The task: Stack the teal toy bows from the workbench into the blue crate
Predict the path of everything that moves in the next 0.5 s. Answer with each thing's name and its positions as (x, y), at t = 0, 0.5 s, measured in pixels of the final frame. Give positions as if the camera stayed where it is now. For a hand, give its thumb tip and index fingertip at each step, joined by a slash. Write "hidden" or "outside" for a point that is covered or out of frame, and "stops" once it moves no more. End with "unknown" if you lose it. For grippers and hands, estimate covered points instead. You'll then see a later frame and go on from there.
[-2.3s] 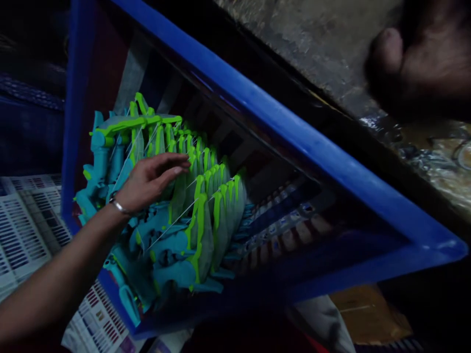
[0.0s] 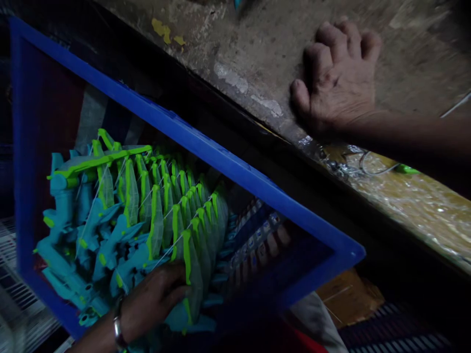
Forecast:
left hand: (195, 285)/(186, 296) (179, 212)/(185, 198)

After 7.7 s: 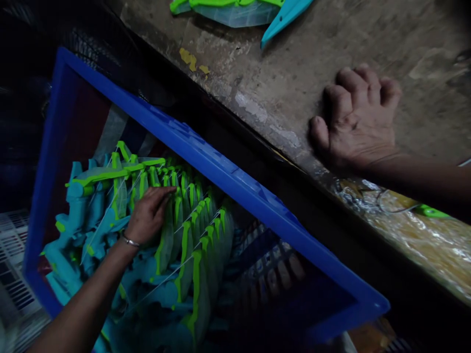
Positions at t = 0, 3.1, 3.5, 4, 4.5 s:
left hand: (169, 198)/(178, 192) (182, 167)/(183, 162) (176, 249)/(168, 230) (186, 233)/(171, 214) (187, 232)/(172, 217)

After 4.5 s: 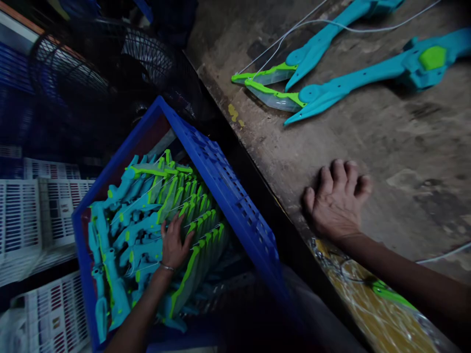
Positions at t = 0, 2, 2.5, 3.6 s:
teal and green toy bow: (390, 295) hidden hidden outside
left hand: (193, 230)/(186, 215) outside/(279, 318) outside outside/(86, 342)

